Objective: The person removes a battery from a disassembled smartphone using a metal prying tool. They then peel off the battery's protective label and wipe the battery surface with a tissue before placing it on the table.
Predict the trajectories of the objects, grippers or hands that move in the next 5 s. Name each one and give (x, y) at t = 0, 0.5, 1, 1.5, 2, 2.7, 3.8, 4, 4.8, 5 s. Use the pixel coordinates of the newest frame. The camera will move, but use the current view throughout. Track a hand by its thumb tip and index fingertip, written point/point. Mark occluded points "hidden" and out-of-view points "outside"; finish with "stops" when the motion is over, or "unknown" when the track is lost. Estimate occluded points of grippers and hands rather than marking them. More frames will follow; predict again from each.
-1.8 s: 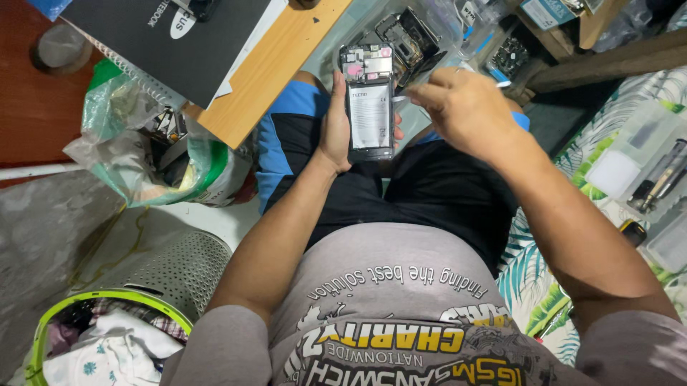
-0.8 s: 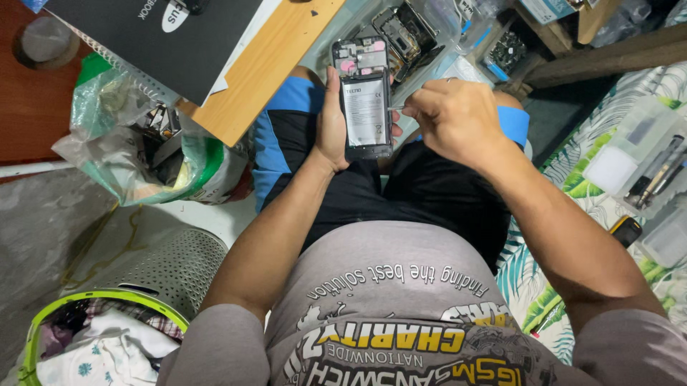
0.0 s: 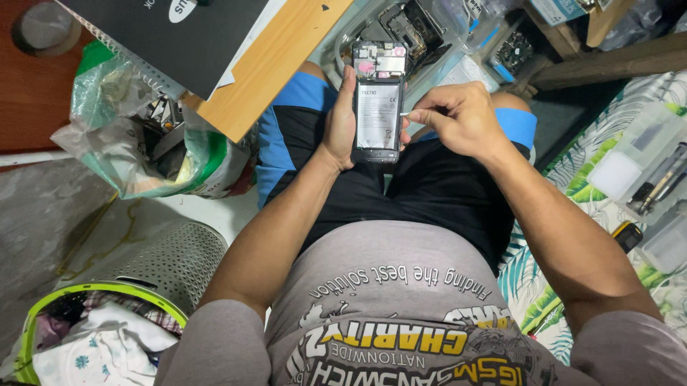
thin metal pry tool: (410, 115) (407, 117) (405, 124) (404, 120) (402, 125) (416, 111) (450, 64) (428, 89) (422, 106) (419, 105)
left hand: (344, 67)/(405, 87) (330, 68)/(393, 76) (341, 67)/(401, 85) (340, 67)/(395, 76) (345, 70)/(389, 78) (347, 75)/(402, 92) (338, 67)/(410, 80) (337, 66)/(409, 79) (350, 75)/(416, 100) (350, 74)/(413, 99)
right hand: (416, 114)/(418, 113) (417, 120)/(425, 121) (419, 126)/(410, 123) (412, 126)/(414, 125) (402, 126)/(402, 128) (426, 117)/(429, 116) (461, 73)/(464, 78) (436, 92)/(444, 97) (419, 111)/(423, 110) (414, 107)/(420, 106)

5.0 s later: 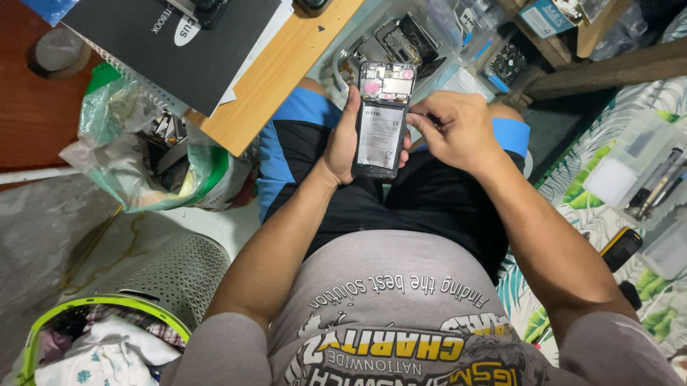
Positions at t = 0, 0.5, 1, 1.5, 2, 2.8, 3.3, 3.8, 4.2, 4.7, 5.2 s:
opened black smartphone: (382, 120) (380, 118) (370, 110) (362, 104) (357, 104) (350, 100) (343, 98) (350, 91) (346, 92) (350, 92) (351, 93)
silver phone battery: (380, 135) (378, 131) (371, 123) (365, 114) (360, 114) (355, 109) (349, 107) (357, 105) (352, 102) (356, 104) (357, 105)
thin metal pry tool: (414, 115) (408, 119) (400, 123) (386, 145) (377, 147) (372, 146) (372, 147) (370, 146) (371, 141) (368, 143) (367, 145)
left hand: (347, 87)/(409, 109) (345, 85)/(400, 105) (335, 82)/(397, 90) (326, 78)/(384, 82) (322, 79)/(379, 80) (314, 81)/(369, 86) (307, 82)/(361, 84) (316, 80)/(368, 67) (305, 79)/(364, 67) (311, 75)/(369, 71) (316, 73)/(372, 72)
right hand: (409, 117)/(416, 116) (404, 125)/(412, 124) (405, 131)/(406, 124) (397, 154)/(399, 148) (387, 151)/(394, 153) (380, 149)/(390, 154) (384, 150)/(398, 152) (381, 148)/(394, 148) (376, 146)/(387, 152) stops

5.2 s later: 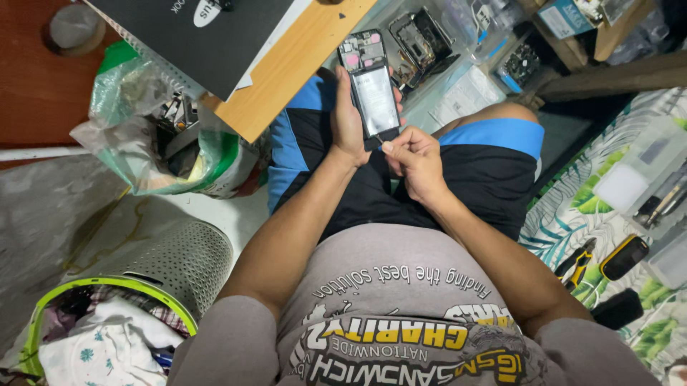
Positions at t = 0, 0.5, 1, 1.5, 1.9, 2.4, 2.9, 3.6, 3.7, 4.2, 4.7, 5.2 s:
opened black smartphone: (369, 89) (365, 84) (426, 102) (425, 189) (423, 188) (414, 189) (417, 195) (415, 195) (415, 194) (413, 191) (404, 191) (394, 189)
silver phone battery: (375, 101) (372, 95) (437, 110) (432, 188) (429, 188) (425, 188) (423, 196) (418, 198) (417, 197) (412, 194) (403, 195) (396, 191)
thin metal pry tool: (381, 142) (383, 140) (465, 140) (481, 158) (462, 171) (443, 177) (441, 185) (433, 190) (434, 189) (456, 188) (440, 183) (414, 185)
left hand: (335, 67)/(391, 69) (329, 73)/(382, 59) (339, 92)/(432, 103) (444, 165)/(460, 170) (433, 167)/(443, 143) (446, 208)/(434, 169) (433, 213)/(433, 176) (430, 214)/(424, 181) (429, 212)/(422, 179) (427, 206)/(416, 174) (413, 176)/(406, 163) (400, 161)/(396, 161)
right hand: (387, 145)/(396, 149) (389, 146)/(392, 142) (472, 144)/(466, 119) (477, 175)/(465, 150) (466, 178)/(477, 166) (450, 184)/(464, 173) (450, 187)/(457, 179) (442, 193)/(455, 183) (443, 191)/(453, 180) (461, 195)/(479, 190) (431, 196)/(444, 195) (418, 187)/(430, 187)

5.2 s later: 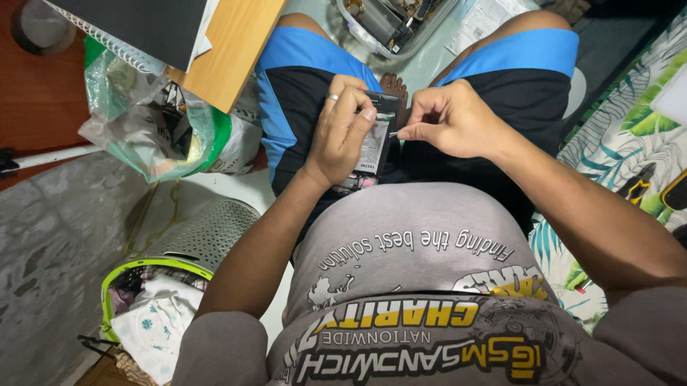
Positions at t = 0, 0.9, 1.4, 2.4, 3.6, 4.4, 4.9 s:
silver phone battery: (371, 144) (369, 141) (364, 142) (362, 142) (361, 138) (356, 144) (357, 146)
thin metal pry tool: (398, 134) (395, 143) (394, 142) (392, 139) (390, 140) (384, 147) (386, 148)
left hand: (369, 109)/(367, 109) (371, 99)/(361, 104) (388, 113)/(359, 105) (389, 115)/(353, 104) (381, 102)/(352, 103) (383, 107)/(351, 108) (382, 109)/(352, 110)
right hand: (403, 134)/(417, 132) (408, 148)/(411, 147) (395, 146)/(406, 142) (397, 140)/(407, 135) (413, 158)/(405, 148) (404, 140)/(392, 139) (396, 146)/(391, 142)

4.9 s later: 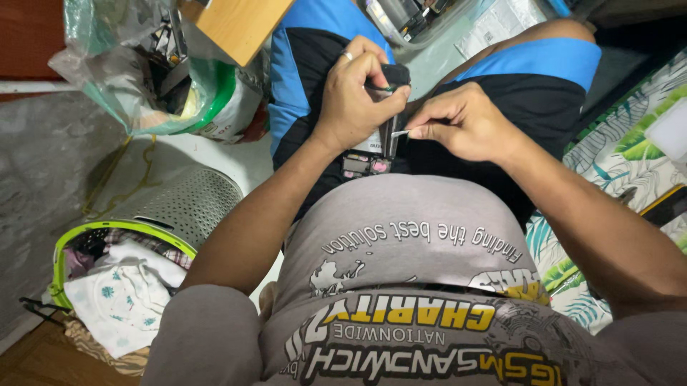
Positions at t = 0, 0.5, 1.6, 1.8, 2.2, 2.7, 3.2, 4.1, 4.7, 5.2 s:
thin metal pry tool: (404, 133) (403, 142) (399, 134) (401, 130) (400, 132) (408, 133) (421, 123) (405, 126) (401, 141) (403, 143)
right hand: (414, 133)/(410, 128) (418, 149)/(416, 153) (415, 147)/(411, 144) (416, 132)/(411, 134) (416, 130)/(408, 128) (440, 151)/(414, 128) (446, 151)/(436, 118) (419, 125)/(420, 122) (421, 161)/(420, 150) (422, 142)/(419, 143)

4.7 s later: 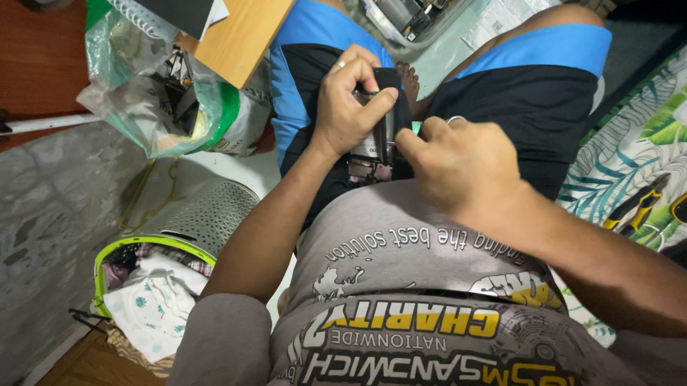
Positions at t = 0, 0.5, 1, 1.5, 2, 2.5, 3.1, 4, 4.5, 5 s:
opened black smartphone: (376, 127) (375, 130) (374, 128) (377, 129) (373, 132) (375, 132) (372, 132) (369, 123) (396, 84) (438, 40)
silver phone battery: (369, 130) (369, 133) (366, 131) (369, 132) (367, 135) (366, 134) (369, 135) (379, 174) (374, 204) (373, 182)
thin metal pry tool: (395, 143) (398, 144) (401, 148) (416, 150) (408, 142) (399, 134) (405, 119) (395, 91) (445, 53) (518, 11)
left hand: (393, 93)/(365, 92) (392, 98)/(364, 97) (387, 98)/(361, 96) (387, 99)/(365, 98) (393, 100)/(366, 99) (389, 99)/(365, 98) (372, 111)/(355, 108) (365, 193)/(365, 187) (378, 237)/(380, 228) (376, 232)/(371, 230)
right hand: (417, 161)/(415, 150) (417, 142)/(414, 144) (421, 159)/(423, 157) (454, 173)/(450, 169) (415, 144)/(410, 139) (426, 147)/(424, 146) (392, 129)/(403, 111) (390, 100)/(400, 108) (430, 46)/(441, 70) (497, 6)/(480, 32)

